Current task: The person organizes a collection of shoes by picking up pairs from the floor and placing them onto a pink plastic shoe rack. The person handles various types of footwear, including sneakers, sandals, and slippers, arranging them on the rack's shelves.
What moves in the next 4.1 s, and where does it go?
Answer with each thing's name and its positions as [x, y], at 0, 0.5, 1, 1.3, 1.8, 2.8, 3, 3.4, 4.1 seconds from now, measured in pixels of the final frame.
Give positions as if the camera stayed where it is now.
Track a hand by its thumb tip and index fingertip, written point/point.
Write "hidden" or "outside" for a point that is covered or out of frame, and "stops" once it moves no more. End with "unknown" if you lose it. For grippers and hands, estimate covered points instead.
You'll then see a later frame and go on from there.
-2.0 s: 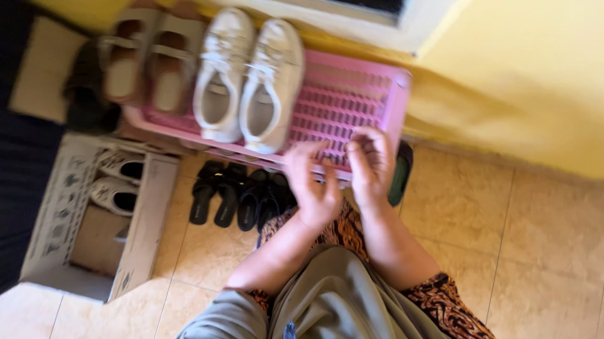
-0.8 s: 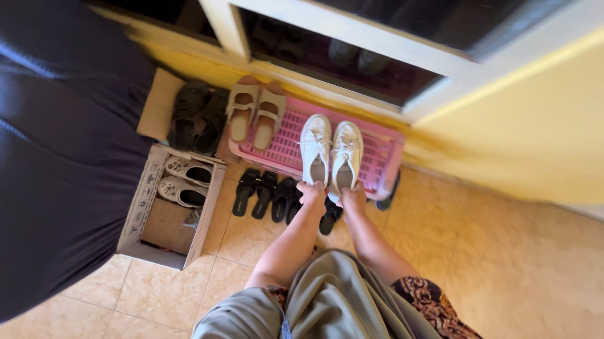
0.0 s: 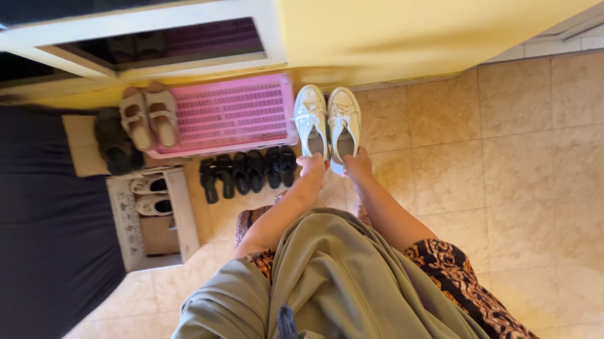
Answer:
white sneaker: [311, 121] [336, 125] [348, 98] [360, 81] [348, 97] stops
white sneaker: [343, 125] [372, 106] [385, 63] [392, 47] [313, 104] stops
left hand: [320, 160]/[308, 161] [340, 146]/[323, 154] [350, 120]/[345, 123] [366, 108]/[363, 105] [372, 91]/[373, 86] [287, 137]/[286, 128] [285, 135]/[283, 126] [260, 125]/[259, 117] [219, 144]/[216, 134]
right hand: [345, 155]/[350, 147] [366, 139]/[367, 144] [378, 110]/[378, 107] [383, 102]/[383, 103] [378, 88]/[381, 83] [290, 138]/[288, 131] [284, 136]/[283, 129] [255, 130]/[255, 123] [236, 139]/[237, 136]

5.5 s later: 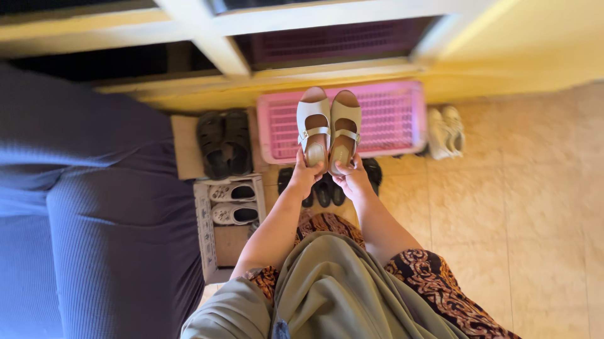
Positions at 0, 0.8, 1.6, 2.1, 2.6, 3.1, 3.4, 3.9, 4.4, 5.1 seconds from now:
beige strap sandal: [313, 127] [372, 161] [371, 136] [376, 133] [360, 142] stops
beige strap sandal: [344, 131] [397, 159] [388, 142] [395, 133] [379, 145] stops
black braided flat slide: hidden hidden [310, 102] [310, 102] [310, 102] [310, 102] [310, 102] [305, 111] [308, 114] [316, 119]
black braided flat slide: hidden hidden [331, 101] [331, 101] [331, 101] [331, 101] [331, 101] [327, 112] [327, 115] [331, 126]
left hand: [322, 162]/[304, 148] [369, 190]/[355, 182] [370, 156]/[363, 155] [368, 149]/[365, 146] [362, 130]/[360, 125] [322, 118]/[320, 115] [311, 120]/[302, 115] [312, 116]/[297, 113] [311, 129]/[303, 116] [311, 143]/[314, 137]
right hand: [338, 162]/[346, 152] [387, 185]/[394, 177] [385, 149]/[385, 155] [389, 144]/[391, 142] [375, 127]/[378, 123] [333, 120]/[334, 116] [324, 114]/[332, 110] [326, 106]/[335, 97] [325, 122]/[325, 109] [338, 140]/[337, 131]

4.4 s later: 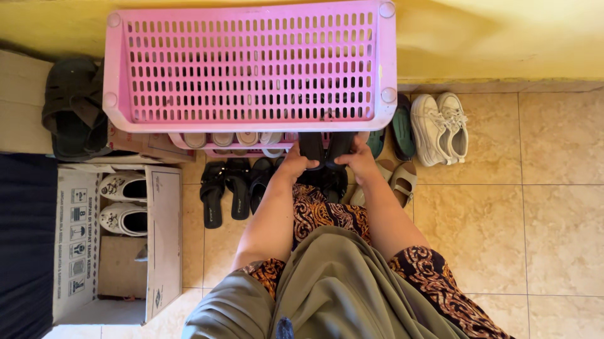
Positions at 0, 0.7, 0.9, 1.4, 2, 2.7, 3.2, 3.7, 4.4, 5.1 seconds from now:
black braided flat slide: [311, 148] [323, 157] [324, 158] [394, 173] [463, 178] [481, 158] [501, 121] stops
black braided flat slide: [340, 148] [348, 157] [383, 152] [451, 158] [522, 182] [520, 179] outside stops
black wide-band mule with tan sole: [247, 138] [247, 138] [247, 138] [247, 138] [247, 138] [247, 138] [247, 138] [247, 138] [303, 125] [389, 148]
black wide-band mule with tan sole: [272, 137] [272, 137] [272, 137] [272, 137] [272, 137] [272, 137] [272, 137] [296, 133] [330, 126] [419, 159]
left hand: [317, 164]/[307, 140] [314, 189]/[320, 174] [311, 197]/[320, 184] [370, 226]/[376, 210] [452, 210]/[453, 196] [465, 182]/[459, 169] [431, 148]/[429, 141] [325, 118]/[316, 111] [311, 124]/[293, 111] [380, 174]/[383, 152]
right hand: [337, 161]/[338, 138] [353, 181]/[353, 167] [362, 177]/[365, 171] [402, 197]/[398, 172] [476, 203]/[480, 188] [484, 192]/[498, 187] [432, 153]/[432, 146] [345, 125]/[347, 116] [336, 113]/[339, 104] [407, 158]/[408, 146]

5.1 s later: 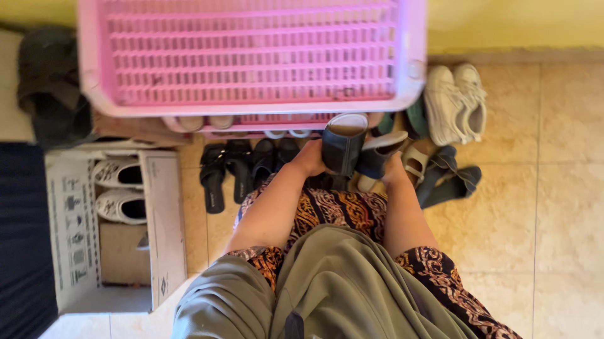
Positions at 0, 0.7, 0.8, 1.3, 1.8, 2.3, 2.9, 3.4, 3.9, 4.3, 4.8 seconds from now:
black wide-band mule with tan sole: [343, 144] [485, 136] [490, 139] [462, 147] [480, 142] [477, 182] stops
black wide-band mule with tan sole: [379, 153] [508, 159] [509, 162] [484, 170] [484, 168] [481, 213] stops
black flower sandal: [191, 122] [191, 122] [191, 122] [191, 122] [191, 122] [191, 122] [191, 122] [191, 122] [235, 88] [261, 128] [296, 128]
black flower sandal: [221, 121] [221, 121] [221, 121] [221, 121] [221, 121] [221, 121] [221, 121] [221, 121] [258, 89] [282, 120] [330, 122]
left hand: [338, 172]/[340, 149] [449, 167]/[461, 129] [452, 167]/[465, 130] [444, 156]/[448, 142] [455, 144]/[468, 131] [464, 125]/[466, 116] [342, 93]/[342, 85] [256, 90]/[251, 81] [243, 89]/[223, 83] [267, 136]/[255, 118] [307, 169]/[302, 157]
right hand: [370, 153]/[371, 141] [476, 179]/[483, 169] [473, 184]/[481, 173] [462, 179]/[461, 179] [469, 177]/[470, 174] [472, 127]/[475, 126] [346, 105]/[347, 95] [275, 87]/[280, 77] [262, 82]/[272, 72] [283, 126]/[285, 102] [325, 165]/[322, 151]

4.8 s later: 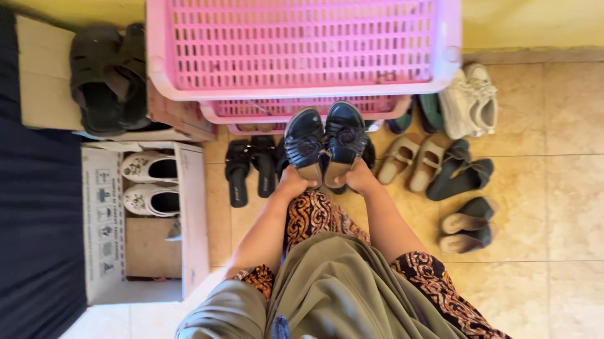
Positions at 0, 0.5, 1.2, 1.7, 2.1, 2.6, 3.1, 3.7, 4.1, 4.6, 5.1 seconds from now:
black flower sandal: [305, 143] [370, 159] [415, 149] [421, 182] [434, 193] [434, 186] [442, 204] stops
black flower sandal: [343, 141] [417, 158] [463, 159] [449, 202] [460, 214] [452, 207] [454, 215] stops
black flat shoe with bow: [411, 66] [411, 66] [411, 66] [411, 66] [411, 66] [411, 66] [411, 66] [411, 66] [402, 73] [392, 81] [383, 88]
black flat shoe with bow: [428, 65] [428, 65] [428, 65] [428, 65] [428, 65] [428, 65] [428, 65] [428, 65] [418, 71] [407, 79] [397, 85]
left hand: [316, 185]/[310, 172] [373, 189]/[368, 177] [409, 192]/[401, 165] [405, 205]/[408, 182] [418, 202]/[426, 181] [422, 201]/[424, 178] [412, 190]/[413, 182] [342, 175]/[342, 167] [333, 162]/[334, 153] [357, 131]/[357, 122] [378, 112]/[374, 88]
right hand: [336, 182]/[333, 168] [393, 190]/[391, 177] [434, 197]/[434, 183] [423, 215]/[424, 207] [437, 217]/[440, 215] [433, 218]/[442, 221] [419, 194]/[418, 188] [343, 176]/[342, 171] [336, 157]/[334, 154] [369, 119]/[369, 115] [377, 113]/[382, 90]

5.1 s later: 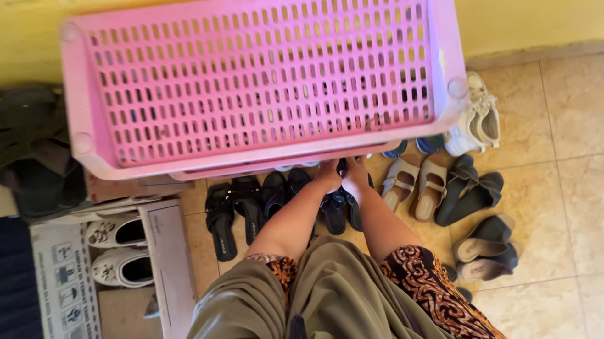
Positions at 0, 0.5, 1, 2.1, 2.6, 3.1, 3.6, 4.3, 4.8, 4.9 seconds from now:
black flat shoe with bow: [338, 166] [335, 154] [320, 201] [402, 266] [435, 247] [427, 241] [332, 283] stops
black flat shoe with bow: [353, 163] [351, 151] [349, 203] [434, 297] [470, 279] [448, 264] [341, 306] stops
left hand: [345, 173]/[338, 145] [332, 158]/[332, 141] [326, 213]/[324, 203] [368, 273]/[370, 259] [387, 257]/[389, 248] [378, 255]/[396, 232] [297, 252]/[299, 232] [219, 211]/[207, 193] [204, 179]/[200, 175] [197, 179]/[193, 176]
right hand: [344, 174]/[348, 147] [347, 152]/[349, 141] [339, 203]/[350, 194] [381, 266]/[394, 265] [390, 261]/[403, 266] [389, 253]/[408, 243] [307, 245]/[308, 238] [234, 199]/[243, 188] [233, 181]/[234, 180] [228, 182]/[229, 178]

